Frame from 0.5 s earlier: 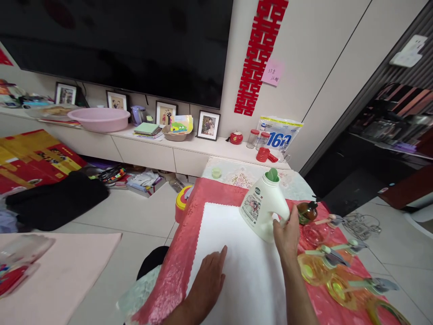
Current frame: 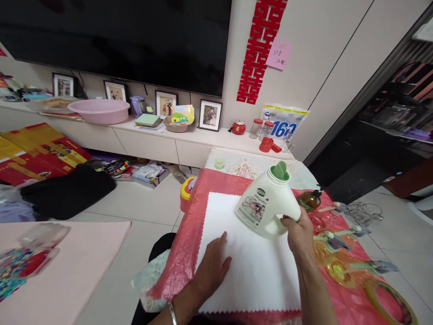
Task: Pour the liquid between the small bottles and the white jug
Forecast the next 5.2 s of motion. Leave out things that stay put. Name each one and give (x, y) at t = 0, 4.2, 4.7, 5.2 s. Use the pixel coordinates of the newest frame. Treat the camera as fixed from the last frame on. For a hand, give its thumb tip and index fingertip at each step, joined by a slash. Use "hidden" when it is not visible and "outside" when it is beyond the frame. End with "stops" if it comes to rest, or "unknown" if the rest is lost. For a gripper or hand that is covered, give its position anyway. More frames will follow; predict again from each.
white detergent jug with green spout: (267, 204) (256, 229) stops
grey spray head with tube: (336, 242) (171, 194) (207, 196) (215, 207)
left hand: (225, 256)/(225, 234) (179, 202)/(178, 188) (216, 194)/(212, 196) (223, 206)/(222, 206)

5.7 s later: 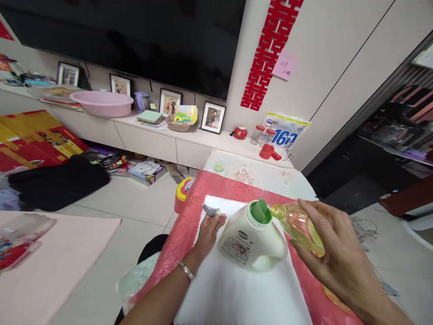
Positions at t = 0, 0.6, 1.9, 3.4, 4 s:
smooth yellow spray bottle: (300, 227) (296, 216) (302, 210) (304, 201) (303, 200)
right hand: (299, 233)/(300, 203) (303, 226)/(292, 198) (317, 220)/(298, 194) (324, 208)/(300, 187) (321, 204)/(294, 189)

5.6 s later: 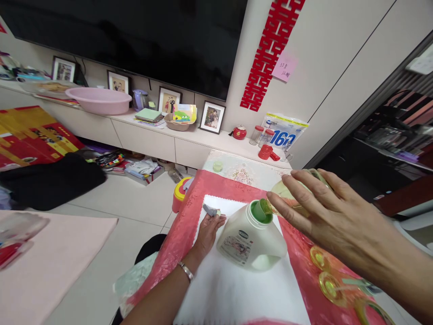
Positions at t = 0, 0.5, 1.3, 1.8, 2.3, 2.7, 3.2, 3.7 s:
smooth yellow spray bottle: (292, 192) (305, 228) (234, 291) (233, 288) (232, 289) (228, 289) (226, 290) (223, 287)
grey spray head with tube: (212, 211) (211, 212) (157, 223) (168, 231) (177, 236) (197, 247) (200, 247) (199, 239)
left hand: (220, 214)/(219, 213) (218, 213)/(218, 213) (163, 222)/(166, 222) (170, 235)/(173, 236) (183, 244)/(186, 247) (206, 261)/(209, 252) (209, 262)/(213, 256) (207, 256)/(209, 250)
right hand: (308, 206)/(280, 194) (310, 239)/(301, 206) (232, 303)/(238, 264) (230, 302)/(237, 262) (229, 303)/(235, 263) (225, 303)/(231, 264) (222, 302)/(231, 263) (221, 300)/(229, 263)

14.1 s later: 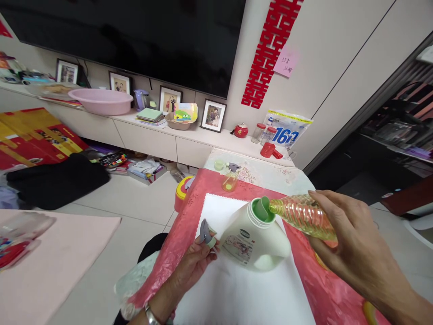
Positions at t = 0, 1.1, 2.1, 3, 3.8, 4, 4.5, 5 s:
ribbed yellow spray bottle: (306, 215) (309, 208) (313, 198) (300, 197) (262, 288) (254, 306) (240, 292) (235, 287)
grey spray head with tube: (207, 235) (207, 235) (207, 235) (207, 234) (189, 224) (178, 220) (178, 222) (206, 243)
left hand: (210, 246)/(214, 236) (210, 246)/(214, 236) (211, 246)/(214, 236) (210, 246)/(214, 235) (191, 230)/(193, 228) (183, 225)/(185, 221) (183, 229)/(186, 220) (212, 260)/(217, 243)
right hand: (315, 226)/(311, 196) (328, 218)/(315, 190) (335, 207)/(320, 182) (335, 201)/(301, 184) unknown

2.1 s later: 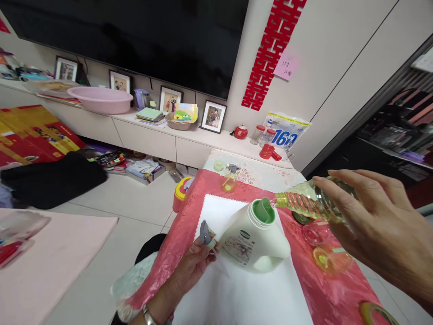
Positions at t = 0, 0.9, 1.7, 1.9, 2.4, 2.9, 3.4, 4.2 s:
ribbed yellow spray bottle: (313, 200) (300, 198) (262, 289) (253, 307) (239, 293) (235, 288) (229, 294) (220, 304)
grey spray head with tube: (206, 236) (207, 235) (189, 224) (178, 221) (178, 223) (207, 244) (207, 243) (207, 239)
left hand: (210, 247)/(213, 237) (210, 247)/(214, 236) (191, 231)/(193, 229) (183, 226)/(185, 221) (183, 229)/(186, 221) (212, 261)/(217, 244) (211, 265)/(218, 248) (207, 256)/(215, 245)
right hand: (335, 208)/(320, 184) (335, 203)/(302, 185) unknown

